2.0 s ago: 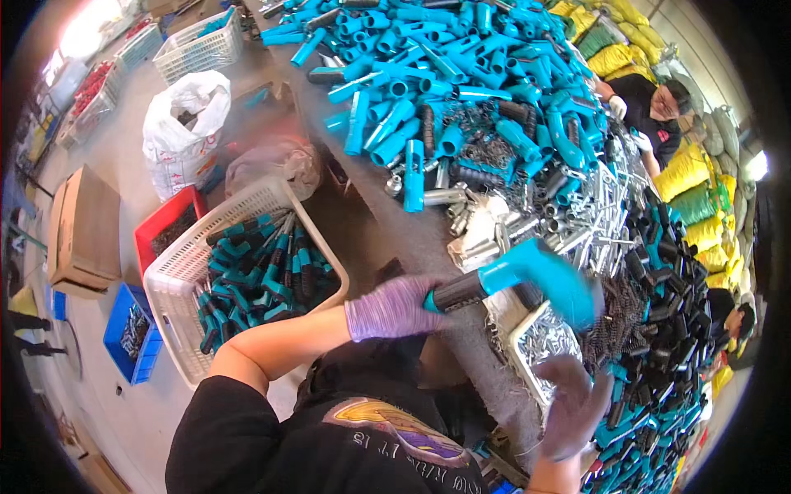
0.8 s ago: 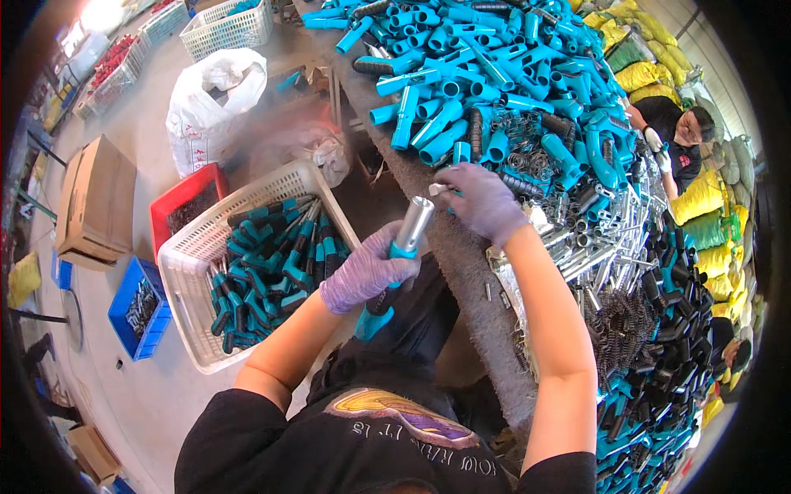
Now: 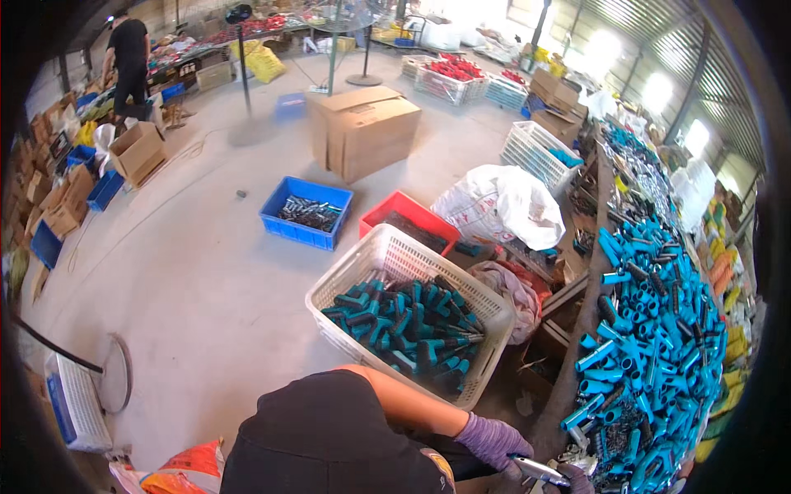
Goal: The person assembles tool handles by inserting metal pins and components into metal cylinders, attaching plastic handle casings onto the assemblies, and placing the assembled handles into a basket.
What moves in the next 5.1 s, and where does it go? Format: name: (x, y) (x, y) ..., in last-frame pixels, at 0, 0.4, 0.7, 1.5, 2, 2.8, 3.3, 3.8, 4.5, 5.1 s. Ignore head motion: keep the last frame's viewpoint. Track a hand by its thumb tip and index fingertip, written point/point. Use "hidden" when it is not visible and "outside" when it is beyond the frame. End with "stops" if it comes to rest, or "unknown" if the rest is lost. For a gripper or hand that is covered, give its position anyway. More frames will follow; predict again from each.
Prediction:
teal and black tool handle: (517, 462) (519, 466) (512, 473) (508, 482) (505, 485) outside outside outside outside outside
stepped metal nozzle: (555, 477) (556, 485) (542, 488) hidden hidden outside outside outside outside outside
left hand: (511, 478)/(521, 462) (509, 484)/(519, 466) (502, 480)/(513, 471) outside/(507, 486) outside/(500, 490) outside outside outside outside outside
right hand: (549, 486)/(561, 468) (547, 488)/(560, 474) outside/(548, 481) outside/(545, 490) outside outside outside outside outside outside

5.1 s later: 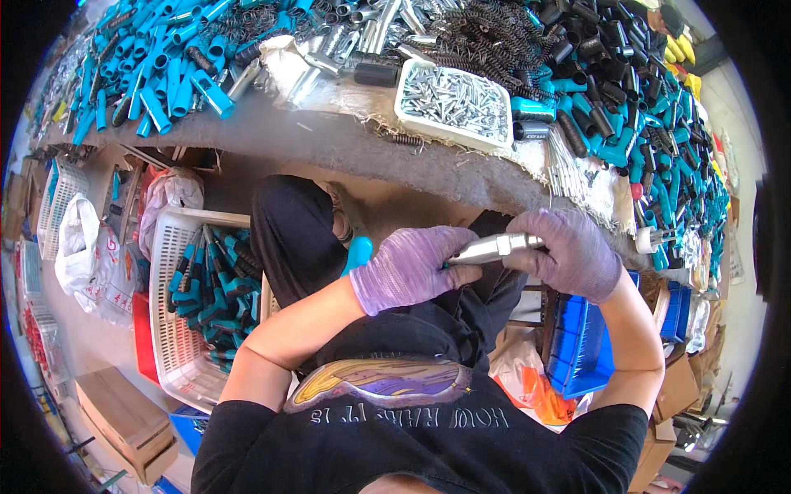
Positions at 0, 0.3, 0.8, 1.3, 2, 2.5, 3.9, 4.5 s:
stepped metal nozzle: (517, 243) (520, 235) (556, 224) (519, 237) (507, 239) (505, 240) (498, 227) (487, 222)
left hand: (478, 277)/(475, 246) (474, 268)/(469, 232) (474, 274)/(470, 237) (471, 286)/(472, 240) (463, 284)/(465, 238) (463, 284)/(464, 238) (467, 272)/(460, 230) (458, 268)/(454, 230)
right hand: (506, 262)/(514, 230) (508, 257)/(513, 221) (544, 244)/(548, 211) (529, 253)/(508, 225) (520, 252)/(492, 225) (520, 253)/(491, 228) (512, 231)/(487, 224) (500, 226)/(481, 214)

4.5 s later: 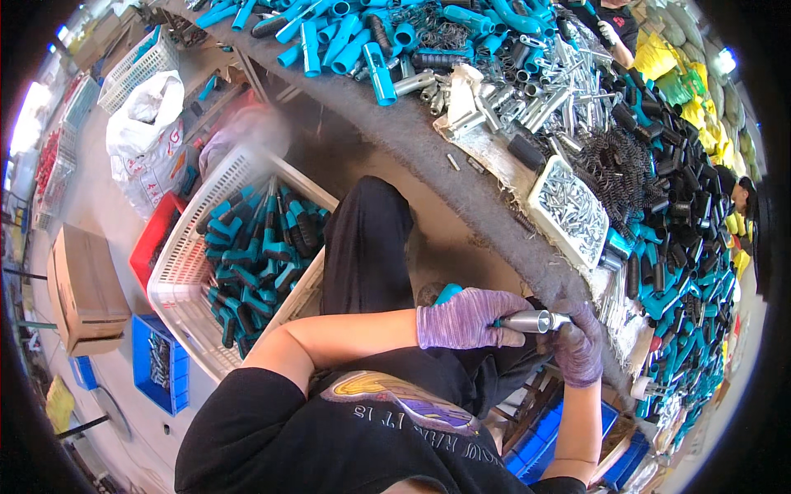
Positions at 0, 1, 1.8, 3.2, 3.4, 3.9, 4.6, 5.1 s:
teal and black tool handle: (494, 320) (428, 252) (461, 270) (475, 318) (471, 319) (469, 318) (467, 319) (467, 326)
stepped metal nozzle: hidden hidden (552, 221) (539, 324) (540, 329) (535, 330) (533, 331) (527, 342)
left hand: (518, 346)/(527, 314) (449, 253)/(451, 234) (487, 287)/(489, 257) (502, 346)/(511, 317) (499, 347)/(508, 317) (498, 347)/(507, 317) (493, 352)/(503, 321) (489, 358)/(499, 332)
right hand: (570, 330)/(554, 312) (440, 103)/(447, 100) (554, 241)/(544, 202) (542, 344)/(545, 322) (544, 347)/(546, 320) (531, 351)/(540, 321) (530, 349)/(542, 319) (522, 357)/(528, 326)

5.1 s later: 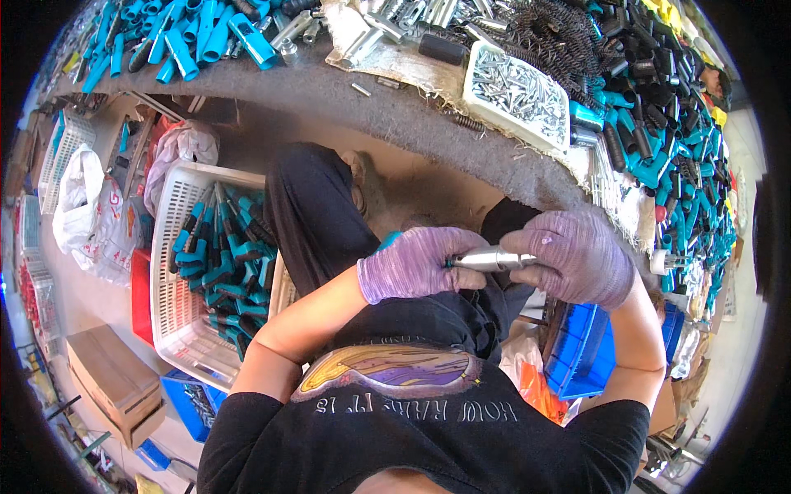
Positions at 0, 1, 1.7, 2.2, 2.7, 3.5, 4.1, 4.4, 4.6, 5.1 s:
teal and black tool handle: (445, 259) (457, 251) (457, 249) (462, 253) (456, 237) hidden hidden (468, 240) (488, 222) (315, 224)
stepped metal nozzle: (515, 259) (431, 221) (434, 224) (436, 226) hidden hidden hidden hidden (401, 166) (225, 188)
left hand: (481, 287)/(484, 253) (456, 253)/(460, 258) (462, 255)/(463, 265) (465, 267)/(465, 272) (452, 241)/(457, 247) (493, 259)/(500, 247) (485, 254)/(490, 247) (451, 211)/(451, 216) (406, 159)/(406, 154) (274, 186)/(281, 187)
right hand: (515, 279)/(510, 240) (463, 274)/(467, 251) (466, 272)/(469, 250) (470, 275)/(473, 254) (458, 255)/(464, 237) (458, 240)/(460, 219) (447, 241)/(446, 224) (488, 259)/(483, 240) (511, 235)/(496, 236) (350, 247)/(344, 220)

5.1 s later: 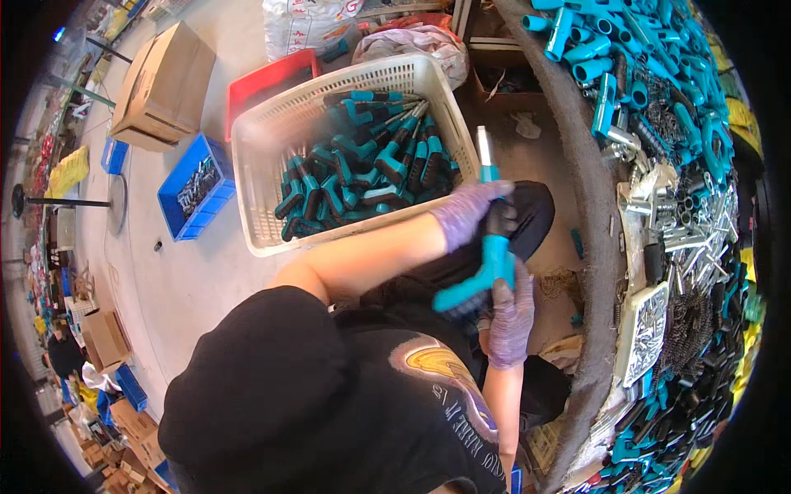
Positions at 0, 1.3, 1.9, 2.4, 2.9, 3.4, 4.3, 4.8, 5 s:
slotted metal cylinder: hidden hidden hidden hidden hidden (705, 216) (687, 279) (646, 323) (634, 350)
thick metal rod: hidden hidden hidden hidden hidden (699, 259) (700, 329) (661, 321) hidden
left hand: (505, 185)/(503, 190) (613, 318)/(625, 320) (618, 312)/(626, 312) (623, 313)/(630, 312) (679, 252)/(683, 234) (708, 238)/(703, 221) (687, 256)/(686, 268) (644, 338)/(635, 334) (631, 363)/(610, 362)
right hand: (503, 286)/(511, 264) (704, 374)/(701, 376) (661, 391)/(659, 393) (652, 396)/(660, 387) (661, 400)/(670, 394) (709, 264)/(706, 264) (699, 322)/(698, 319) (653, 332)/(647, 330) (636, 356)/(624, 355)

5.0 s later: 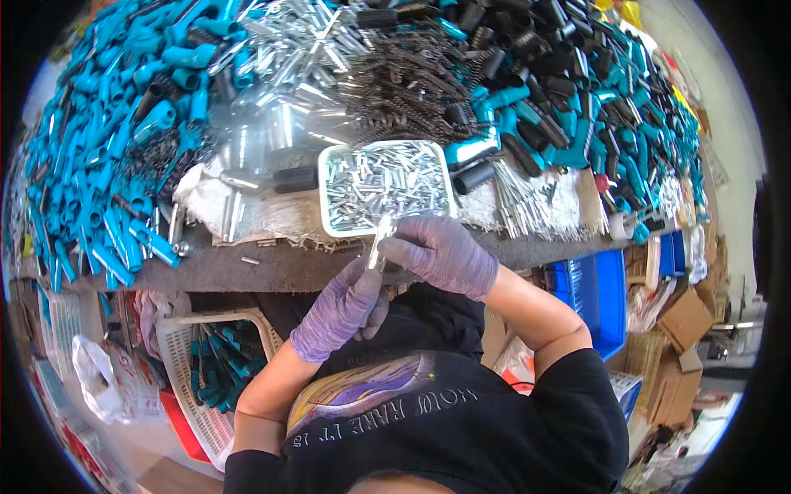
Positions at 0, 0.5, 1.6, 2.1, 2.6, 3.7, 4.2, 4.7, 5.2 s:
slotted metal cylinder: (381, 245) (374, 250) (406, 254) (376, 207) (370, 224) (388, 258) (392, 250) (372, 236) (394, 267)
thin metal firing pin: hidden (550, 191) (543, 203) (418, 232) (416, 242) (432, 207) (415, 218) (382, 215) (425, 236)
left hand: (383, 277)/(394, 277) (377, 265)/(372, 240) (398, 269)/(397, 241) (396, 257)/(399, 221) (394, 275)/(387, 245) (368, 284)/(391, 255) (374, 278)/(394, 251) (355, 267)/(376, 249) (378, 292)/(381, 249)
right hand: (386, 250)/(391, 250) (545, 204)/(544, 197) (533, 200)/(536, 196) (427, 243)/(415, 231) (445, 221)/(420, 221) (461, 174)/(435, 178) (428, 196)/(408, 212) (395, 191)/(375, 200) (435, 214)/(416, 217)

